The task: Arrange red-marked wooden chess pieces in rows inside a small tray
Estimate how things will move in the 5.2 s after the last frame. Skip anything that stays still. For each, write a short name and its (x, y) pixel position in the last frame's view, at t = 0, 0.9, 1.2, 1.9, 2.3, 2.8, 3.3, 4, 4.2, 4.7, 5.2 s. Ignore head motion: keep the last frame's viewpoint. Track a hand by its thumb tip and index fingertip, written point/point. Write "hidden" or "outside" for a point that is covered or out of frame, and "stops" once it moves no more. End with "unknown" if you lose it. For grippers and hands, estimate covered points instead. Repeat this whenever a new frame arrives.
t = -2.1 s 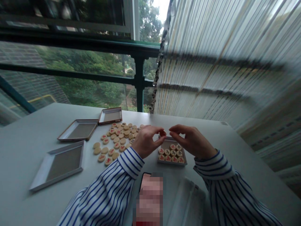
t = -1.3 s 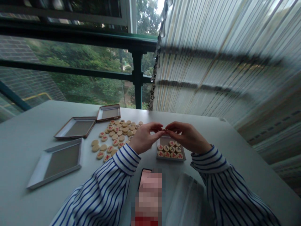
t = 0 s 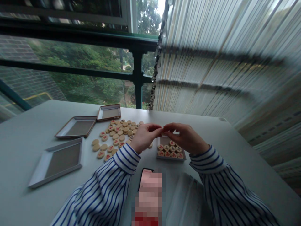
round wooden chess piece with red character: (163, 130) (165, 133) (167, 135) (166, 140) stops
left hand: (164, 130)/(164, 129) (161, 132)/(162, 129) (158, 137)/(160, 135) (157, 140)/(160, 140) (157, 140)/(160, 140) (157, 140)/(160, 139) (157, 140)/(160, 139) (157, 140)/(160, 139) (157, 140)/(160, 139) (156, 139)/(159, 137) (155, 138)/(158, 136)
right hand: (166, 133)/(162, 130) (167, 136)/(165, 133) (168, 138)/(165, 137) (166, 140)/(167, 141) (166, 141)/(167, 142) (168, 142)/(167, 144) (168, 142)/(167, 145) (169, 143)/(168, 145) (168, 143)/(168, 145) (170, 140)/(168, 139) (173, 136)/(171, 137)

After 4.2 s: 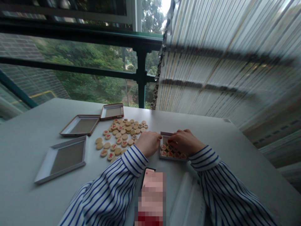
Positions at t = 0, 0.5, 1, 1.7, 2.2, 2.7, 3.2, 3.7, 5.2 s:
left hand: (160, 140)/(163, 139) (159, 139)/(162, 137) (158, 138)/(160, 136) (162, 137)/(164, 135) (146, 131)/(148, 128) (113, 124)/(116, 121) (107, 126)/(110, 122) (113, 130)/(112, 127) (110, 129)/(110, 127)
right hand: (171, 143)/(170, 145) (173, 141)/(171, 139) (176, 137)/(173, 137) (177, 133)/(174, 133) (177, 130)/(172, 129) (173, 132)/(170, 129) (162, 131)/(160, 126) (135, 128)/(135, 125) (121, 128)/(122, 129)

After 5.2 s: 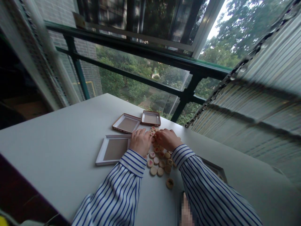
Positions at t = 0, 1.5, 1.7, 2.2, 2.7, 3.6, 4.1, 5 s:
round wooden chess piece with red character: hidden (170, 136) (176, 139) (188, 145) (197, 151) (208, 158) (202, 163) (200, 166)
left hand: (151, 136)/(150, 134) (158, 136)/(160, 134) (161, 139)/(163, 136) (167, 144)/(169, 141) (172, 146)/(173, 143) (198, 157)/(197, 154) (199, 165)/(196, 161) (200, 167)/(197, 162)
right hand: (158, 137)/(158, 138) (173, 141)/(169, 137) (178, 144)/(175, 139) (190, 152)/(186, 146) (199, 158)/(195, 151) (210, 166)/(206, 158) (207, 171)/(202, 163) (206, 174)/(201, 165)

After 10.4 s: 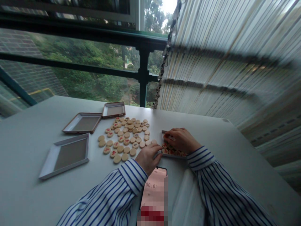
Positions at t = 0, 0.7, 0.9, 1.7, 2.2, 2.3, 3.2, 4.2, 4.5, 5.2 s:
left hand: (161, 153)/(165, 149) (161, 153)/(166, 152) (161, 153)/(166, 151) (161, 153)/(165, 151) (161, 153)/(165, 152) (161, 153)/(165, 152) (161, 153)/(165, 151) (139, 131)/(139, 128) (128, 127)/(128, 124) (112, 130)/(111, 123)
right hand: (166, 138)/(165, 136) (165, 139)/(165, 138) (165, 139)/(165, 139) (166, 140)/(165, 140) (166, 141)/(165, 141) (167, 141)/(165, 140) (166, 140)/(165, 139) (168, 133)/(166, 133) (169, 133)/(166, 133) (151, 129)/(149, 128)

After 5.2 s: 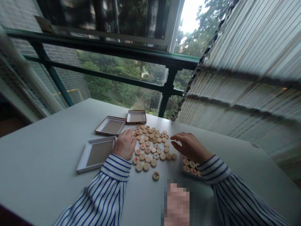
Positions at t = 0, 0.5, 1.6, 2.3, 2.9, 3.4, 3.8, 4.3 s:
round wooden chess piece with dark character: hidden hidden (148, 133) (143, 136) (135, 139) (138, 144) hidden hidden
left hand: (136, 137)/(135, 130) (139, 140)/(138, 133) (143, 140)/(144, 133) (144, 139)/(145, 133) (136, 142)/(137, 136) (139, 145)/(140, 142) (138, 145)/(139, 145) (138, 145)/(138, 144)
right hand: (173, 142)/(171, 141) (151, 136)/(151, 134) (148, 133)/(147, 133) (144, 135)/(142, 135) (147, 132)/(145, 133) (150, 130)/(149, 131) (154, 131)/(153, 131) (150, 133)/(149, 132)

